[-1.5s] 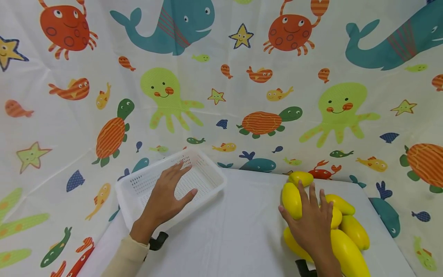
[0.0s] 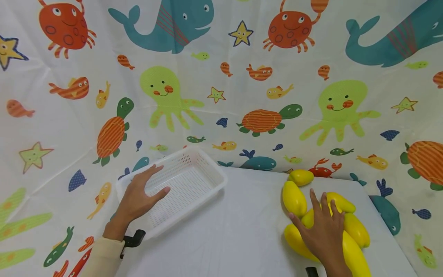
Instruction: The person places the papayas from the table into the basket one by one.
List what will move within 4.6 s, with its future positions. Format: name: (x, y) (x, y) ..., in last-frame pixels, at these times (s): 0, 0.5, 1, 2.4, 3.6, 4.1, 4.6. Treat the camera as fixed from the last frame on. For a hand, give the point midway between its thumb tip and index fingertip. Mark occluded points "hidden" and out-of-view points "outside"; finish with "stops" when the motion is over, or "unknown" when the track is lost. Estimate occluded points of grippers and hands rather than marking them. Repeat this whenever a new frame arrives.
white plastic basket: (170, 192) (170, 192) (170, 192) (170, 192) (174, 194) (178, 195) (180, 196)
left hand: (160, 179) (153, 179) (140, 179) (133, 183) (135, 184) (136, 186) (138, 188)
right hand: (297, 204) (298, 206) (299, 207) (300, 209) (291, 228) (289, 232) (287, 234)

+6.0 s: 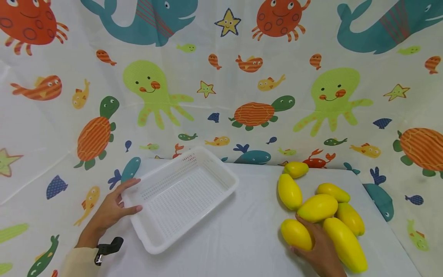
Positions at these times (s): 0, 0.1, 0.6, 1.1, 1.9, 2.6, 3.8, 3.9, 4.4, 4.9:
white plastic basket: (179, 199) (180, 200) (186, 204) (190, 207) (195, 209) hidden (202, 212) stops
yellow papaya: (297, 235) (297, 236) (292, 236) (288, 233) (271, 217) (251, 208) (217, 205) (215, 206) (204, 214) (196, 222)
left hand: (134, 193) (136, 193) (142, 196) (145, 198) (148, 199) unknown
right hand: (288, 232) (289, 233) (282, 233) (279, 228) (261, 215) (241, 206) (207, 206) (205, 207) (193, 216) (185, 224)

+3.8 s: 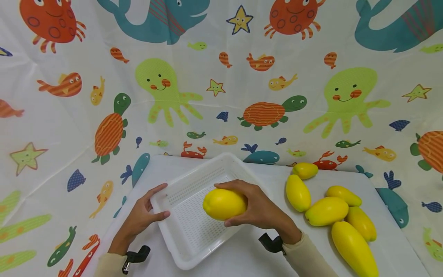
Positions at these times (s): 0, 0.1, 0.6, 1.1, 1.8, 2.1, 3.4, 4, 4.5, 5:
yellow papaya: (226, 204) (223, 205) (212, 212) (204, 219) (198, 230) (198, 232) (200, 234) (205, 235) stops
right hand: (215, 204) (213, 205) (201, 213) (193, 221) (187, 233) (186, 236) (190, 238) (189, 232) (197, 216) (210, 194)

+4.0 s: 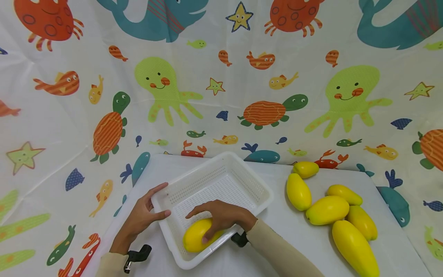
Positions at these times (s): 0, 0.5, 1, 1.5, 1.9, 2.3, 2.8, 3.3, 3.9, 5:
right hand: (189, 231) (197, 215) (210, 193) (236, 169) (258, 158) (270, 156) (286, 158) (292, 166) (294, 179) (287, 189)

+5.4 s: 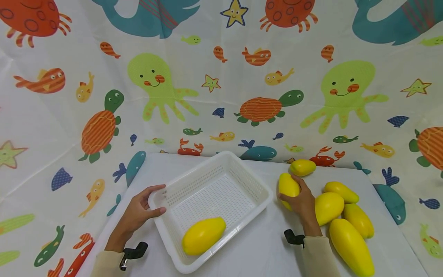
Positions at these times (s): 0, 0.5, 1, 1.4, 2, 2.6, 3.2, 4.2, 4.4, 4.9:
yellow papaya: (289, 192) (290, 182) (285, 172) (277, 168) (251, 175) (233, 184) (226, 196) (225, 206) (226, 208) (227, 210)
right hand: (284, 186) (286, 178) (281, 167) (271, 164) (245, 174) (226, 185) (220, 198) (219, 210) (220, 212) (221, 215)

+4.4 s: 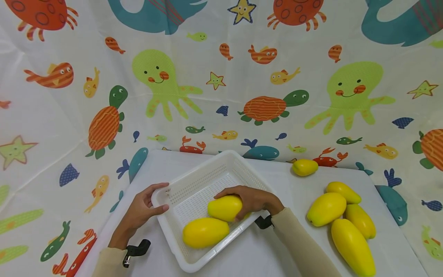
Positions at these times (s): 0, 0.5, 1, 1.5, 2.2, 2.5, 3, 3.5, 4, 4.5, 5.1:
right hand: (220, 212) (221, 215) (222, 215) (221, 206) (232, 189) (244, 178) (274, 165) (307, 168) (322, 178) (325, 187) (321, 191)

